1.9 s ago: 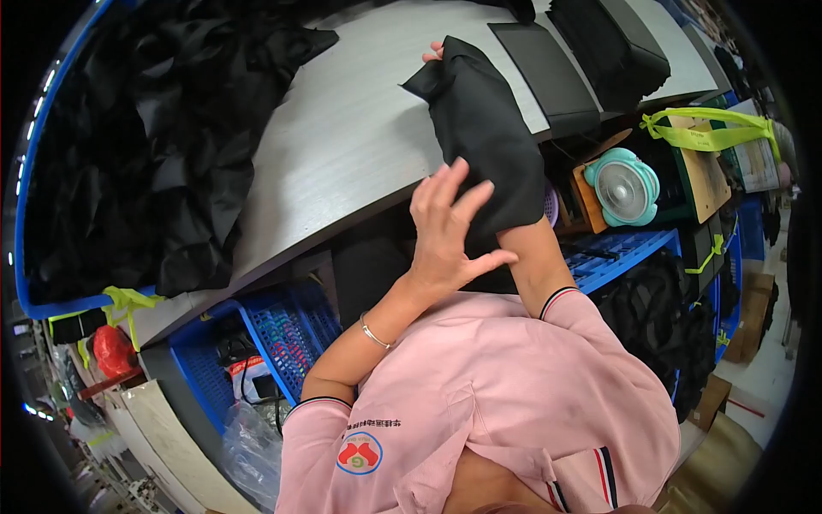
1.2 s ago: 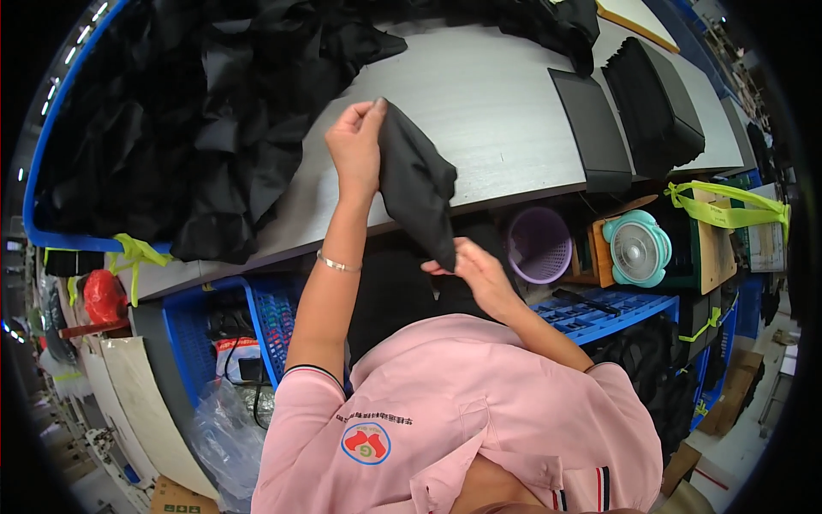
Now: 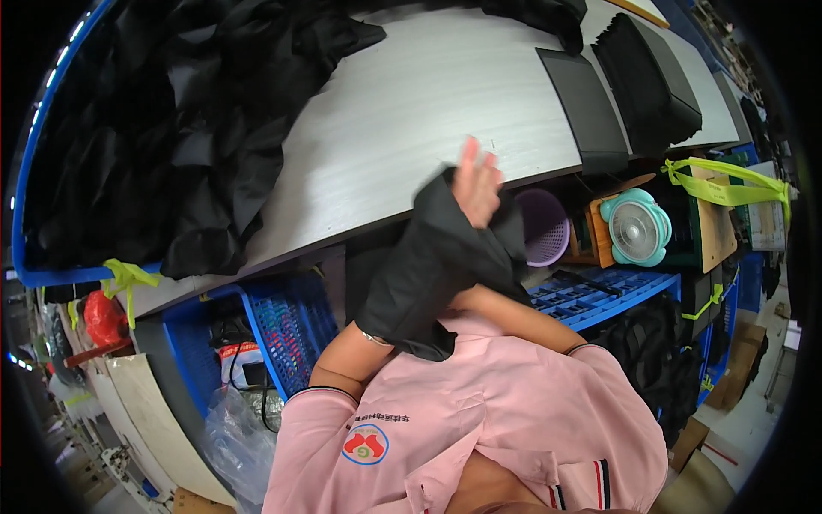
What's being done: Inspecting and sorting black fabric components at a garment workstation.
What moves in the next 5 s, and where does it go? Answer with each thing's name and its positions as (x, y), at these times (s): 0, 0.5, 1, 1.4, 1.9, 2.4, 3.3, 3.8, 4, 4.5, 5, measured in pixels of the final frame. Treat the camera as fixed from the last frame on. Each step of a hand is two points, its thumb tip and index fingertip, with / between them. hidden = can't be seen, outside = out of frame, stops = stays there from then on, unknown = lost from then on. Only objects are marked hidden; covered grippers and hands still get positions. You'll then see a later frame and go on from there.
black fabric sleeve with loop: (434, 263) (396, 259) (420, 238) (403, 224) (431, 106) (438, 97) (427, 98) (443, 94) (445, 93) (446, 103) (462, 94)
left hand: (462, 179)/(479, 144) (411, 171)/(396, 145) (425, 232)/(412, 191) (400, 234)/(403, 206) (409, 185)/(412, 171) (402, 131)/(388, 123) (407, 133)/(391, 113) (432, 133)/(395, 126) (424, 134)/(402, 127) (396, 168)/(398, 142) (415, 134)/(445, 89)
right hand: (426, 274)/(424, 268) (451, 218)/(455, 212) (490, 150)/(471, 152) (464, 227)/(455, 209) (509, 79)/(507, 67) (452, 128)/(441, 118) (501, 122)/(496, 118) (457, 158)/(465, 155) (460, 158)/(464, 146) (494, 149)/(503, 140) (520, 144)/(527, 144)

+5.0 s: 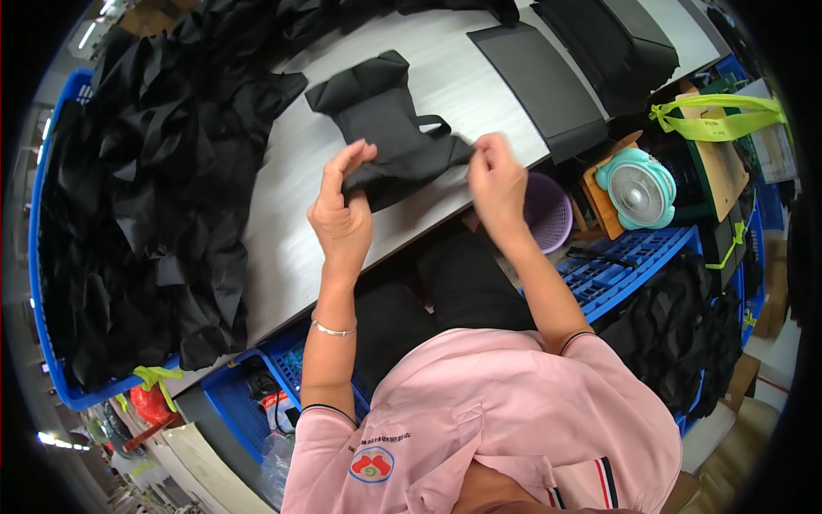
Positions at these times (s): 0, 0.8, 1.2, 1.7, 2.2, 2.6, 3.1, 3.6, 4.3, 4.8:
black fabric sleeve with loop: (385, 128) (415, 110) (357, 132) (333, 141) (333, 141) (333, 141) (333, 141) (336, 127) (451, 141) (452, 150)
flat black stiffener panel: (539, 86) (539, 86) (539, 86) (533, 75) (457, 181) (441, 218) (444, 232) (424, 230) (468, 248) (473, 259)
left hand: (347, 193)/(356, 140) (371, 121)/(370, 112) (366, 149)/(369, 133) (401, 208)/(350, 159) (467, 225)/(473, 179) (462, 233)/(475, 206) (448, 251)/(428, 225) (353, 201)/(360, 156) (448, 267)/(407, 212) (437, 238)/(433, 210)
right hand: (470, 155)/(478, 152) (445, 220)/(443, 194) (458, 191)/(451, 161) (529, 99)/(539, 98) (519, 239)/(521, 226) (509, 259)/(513, 255) (491, 279)/(486, 245) (447, 242)/(441, 209) (488, 165)/(463, 151) (493, 181)/(467, 162)

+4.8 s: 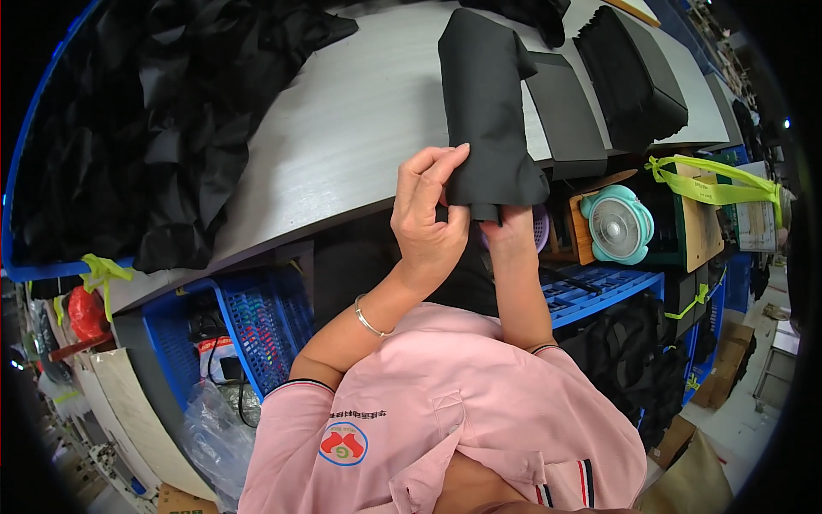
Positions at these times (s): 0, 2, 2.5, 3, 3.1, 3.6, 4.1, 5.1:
black fabric sleeve with loop: (488, 113) (424, 121) (426, 120) (412, 166) (411, 184) (446, 225) (456, 240) hidden
left hand: (452, 185)/(465, 150) (438, 224)/(442, 212) (404, 221)/(409, 214) (382, 222)/(394, 200) (389, 211)/(398, 196) (404, 234)/(410, 213) (414, 227)/(422, 211) (458, 266)/(462, 262)
right hand: (511, 154)/(489, 134) (409, 201)/(406, 183) (400, 202)/(405, 190) (409, 257)/(413, 241) (416, 274)/(414, 264) (478, 231)/(467, 218) (491, 232)/(494, 225) (531, 340)/(564, 326)

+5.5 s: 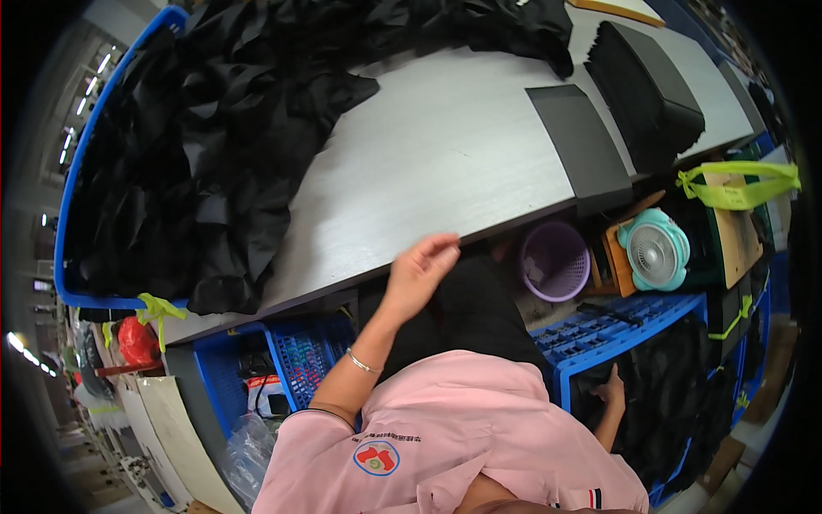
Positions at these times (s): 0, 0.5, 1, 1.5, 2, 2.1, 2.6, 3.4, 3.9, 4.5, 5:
black fabric sleeve with loop and logo: (337, 98) (337, 98) (415, 176) (454, 180) (457, 157) (463, 187) (473, 221) (496, 218) (383, 233) (453, 300) (464, 319)
left hand: (450, 254)/(452, 237) (363, 143)/(344, 131) (377, 199)/(355, 161) (446, 225)/(425, 182) (491, 240)/(489, 235) (511, 276)/(508, 272) (509, 315)/(498, 288) (474, 279)/(474, 271) (334, 181)/(341, 187) (411, 258)/(431, 259) (457, 262)/(475, 235)
right hand: (592, 389)/(617, 360) (536, 276)/(541, 251) (477, 210)/(470, 193) (484, 226)/(481, 220) (467, 237)/(465, 221) (468, 234)/(465, 218) (449, 283)/(442, 268) (379, 207)/(372, 193) (457, 276)/(468, 245) (451, 231)/(445, 235) (377, 326)/(387, 330)

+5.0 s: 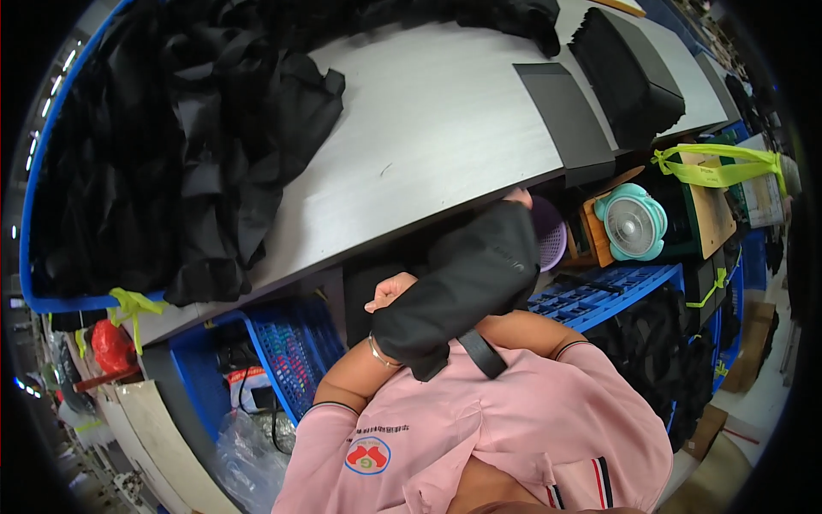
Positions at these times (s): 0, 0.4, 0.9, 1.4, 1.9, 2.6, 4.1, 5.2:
black fabric sleeve with loop and logo: (460, 289) (384, 282) (385, 284) (407, 251) (419, 258) (406, 129) (410, 124) (424, 114)
flat black stiffener panel: (566, 121) (566, 121) (566, 121) (566, 121) (566, 121) (566, 121) (566, 121) (565, 98)
left hand: (458, 230)/(470, 204) (392, 213)/(377, 182) (398, 219)/(392, 195) (433, 223)/(421, 187) (450, 263)/(441, 224) (382, 220)/(382, 209) (370, 162)/(356, 147) (478, 211)/(479, 192)
right hand: (367, 305)/(377, 308) (451, 244)/(458, 221) (443, 256)/(439, 256) (477, 173)/(476, 157) (462, 219)/(456, 203) (491, 130)/(492, 119) (470, 142)/(475, 139) (575, 142)/(577, 137)

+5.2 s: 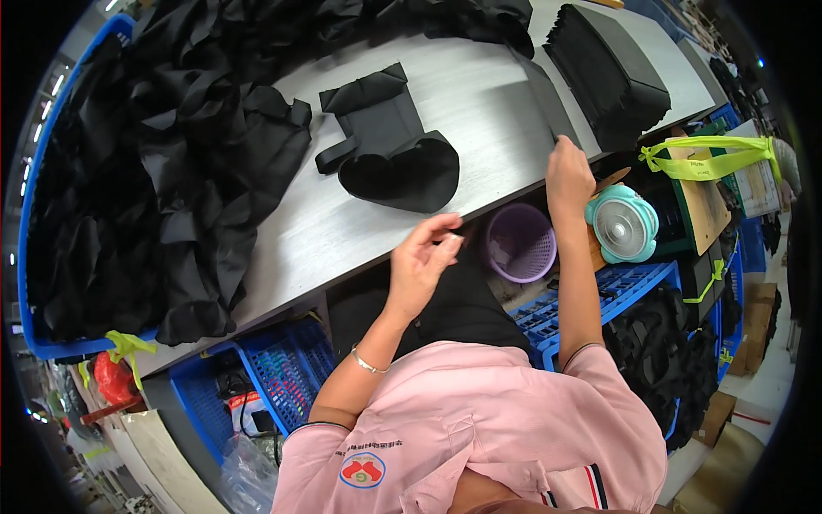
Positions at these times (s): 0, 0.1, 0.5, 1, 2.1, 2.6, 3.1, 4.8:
black fabric sleeve with loop and logo: (388, 139) (388, 139) (388, 139) (388, 139) (394, 144) (437, 166) (431, 171) (407, 158)
flat black stiffener panel: (546, 105) (550, 120) (493, 223) (450, 237) (431, 238) hidden hidden hidden
left hand: (453, 237)/(455, 216) (474, 237)/(479, 213) (488, 243)/(514, 224) (475, 260)/(484, 242) (392, 218)/(422, 182) (403, 268)/(389, 215) (435, 253)/(409, 204) (399, 243)/(397, 221)
right hand: (558, 152)/(561, 146) (560, 173)/(561, 161) (514, 289)/(513, 276) (488, 291)/(508, 262) (459, 254)/(456, 226) (452, 198)/(449, 173) (463, 181)/(442, 170) (439, 213)/(432, 188)

